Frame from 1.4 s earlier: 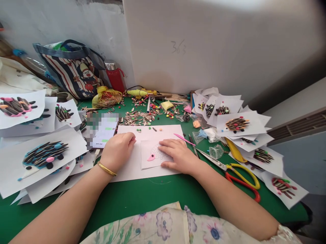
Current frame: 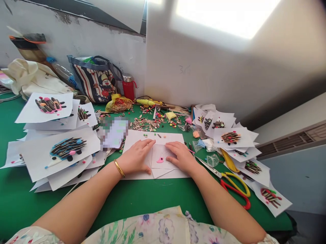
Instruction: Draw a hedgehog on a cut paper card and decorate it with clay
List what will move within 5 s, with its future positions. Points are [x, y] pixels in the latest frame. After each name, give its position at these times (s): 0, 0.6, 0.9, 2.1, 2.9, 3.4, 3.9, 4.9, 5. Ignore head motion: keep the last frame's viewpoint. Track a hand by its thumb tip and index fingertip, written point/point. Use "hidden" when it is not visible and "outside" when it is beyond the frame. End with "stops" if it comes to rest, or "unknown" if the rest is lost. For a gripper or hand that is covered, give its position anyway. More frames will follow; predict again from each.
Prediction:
small orange clay ball: [165, 136] [165, 136] [165, 137] [170, 149] hidden hidden hidden hidden hidden
left hand: [151, 172]/[156, 142] [149, 150]/[152, 138] [150, 146]/[150, 147] [153, 151]/[155, 142] [164, 160]/[163, 164] [165, 161]/[163, 166] [165, 162]/[163, 168] [161, 156]/[163, 157] [160, 156]/[162, 157]
right hand: [166, 158]/[164, 146] [168, 154]/[165, 147] [167, 139]/[164, 137] [171, 150]/[170, 149] [165, 160]/[164, 162] [168, 163]/[165, 164] [167, 166]/[166, 166] [168, 158]/[164, 156] [167, 157]/[164, 156]

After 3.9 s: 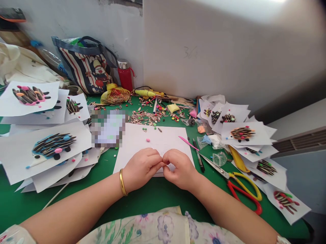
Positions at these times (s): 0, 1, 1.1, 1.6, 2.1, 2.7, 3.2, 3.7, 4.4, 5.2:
left hand: [163, 163]/[162, 168] [159, 155]/[162, 156] [159, 155]/[161, 156] [159, 155]/[159, 156] [155, 149]/[151, 155] [155, 150]/[154, 152] [157, 153]/[154, 155] [157, 155]/[156, 157] [154, 160]/[155, 162] [153, 162]/[155, 165]
right hand: [167, 166]/[165, 167] [167, 157]/[163, 155] [166, 156]/[163, 155] [175, 139]/[172, 139] [171, 154]/[167, 145] [166, 161]/[162, 148] stops

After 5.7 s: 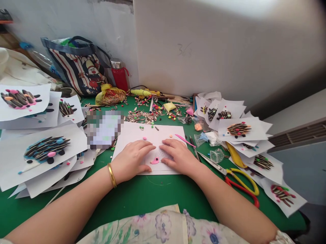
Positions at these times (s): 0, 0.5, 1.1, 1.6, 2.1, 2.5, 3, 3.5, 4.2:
blue clay in clear plastic bag: [203, 137] [203, 137] [198, 138] [195, 131] [164, 157] [159, 158] [178, 139] stops
left hand: [149, 169]/[155, 149] [148, 172]/[157, 147] [148, 170]/[157, 145] [151, 172]/[157, 145] [154, 152]/[157, 154] [157, 158]/[157, 163] [148, 155]/[145, 136] [133, 148]/[127, 131] [148, 149]/[143, 131]
right hand: [163, 160]/[159, 147] [164, 156]/[161, 147] [201, 137]/[197, 133] [196, 132]/[193, 132] [157, 163]/[158, 147] [162, 159]/[155, 153] [176, 140]/[173, 135] [174, 141]/[171, 136] [173, 142]/[171, 136]

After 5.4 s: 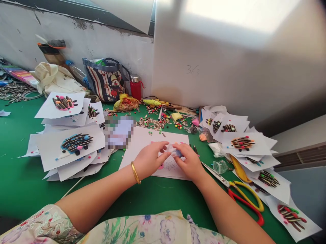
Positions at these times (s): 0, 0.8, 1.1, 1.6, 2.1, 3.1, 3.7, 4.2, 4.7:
blue clay in clear plastic bag: [176, 152] [172, 157] [172, 157] [173, 153] [173, 153] [173, 152] [172, 151] [171, 156] [174, 149]
left hand: [169, 153]/[170, 145] [167, 155]/[164, 160] [167, 156]/[166, 163] [163, 148]/[161, 155] [163, 149]/[161, 156] [164, 148]/[164, 157] [161, 146]/[160, 155] [164, 151]/[160, 160] [162, 145]/[165, 147]
right hand: [174, 155]/[171, 146] [169, 161]/[167, 150] [167, 162]/[165, 149] [171, 159]/[171, 150] [170, 160]/[173, 150] [174, 156]/[175, 148] [174, 155]/[174, 147] [168, 159]/[168, 156] [174, 154]/[174, 145]

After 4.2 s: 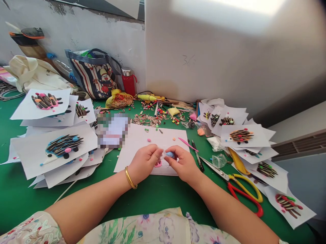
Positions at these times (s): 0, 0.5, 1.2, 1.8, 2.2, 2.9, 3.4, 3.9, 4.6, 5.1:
blue clay in clear plastic bag: [169, 154] [172, 146] [171, 147] [172, 144] [172, 144] [172, 144] [173, 143] [173, 144] [169, 148] [165, 151]
left hand: [161, 149]/[158, 159] [158, 142]/[162, 145] [163, 148]/[160, 151] [151, 126]/[149, 117] [149, 118]/[144, 111] [152, 145]/[153, 142] [149, 147]/[148, 139] [140, 140]/[134, 130] [157, 150]/[157, 149] [157, 152]/[152, 155]
right hand: [165, 157]/[166, 153] [172, 152]/[171, 142] [172, 150]/[170, 141] [173, 147]/[172, 139] [173, 148]/[172, 139] [174, 147]/[172, 138] [175, 146]/[172, 139] [174, 146]/[172, 139] [171, 153]/[169, 143] [169, 156]/[166, 146]

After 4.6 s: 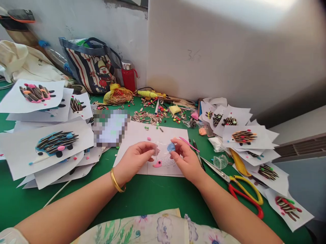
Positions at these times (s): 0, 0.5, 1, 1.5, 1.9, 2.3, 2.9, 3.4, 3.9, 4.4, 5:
blue clay in clear plastic bag: [170, 148] [167, 151] [169, 161] [170, 159] [169, 162] [169, 159] [169, 154] [169, 156] [168, 154] [169, 152] [168, 147]
left hand: [158, 150]/[158, 149] [158, 152]/[152, 155] [163, 158]/[157, 160] [161, 161]/[159, 158] [161, 160]/[156, 157] [157, 156]/[152, 155] [152, 153]/[158, 153] [152, 157]/[164, 159] [153, 158]/[162, 162] [155, 157]/[164, 154] [162, 157]/[165, 150]
right hand: [172, 153]/[170, 143] [170, 156]/[167, 145] [163, 166]/[160, 154] [165, 163]/[162, 150] [163, 164]/[160, 153] [164, 162]/[162, 153] [164, 162]/[164, 146] [166, 159]/[164, 154] [167, 158]/[164, 149] [169, 157]/[166, 145] [172, 152]/[174, 153]

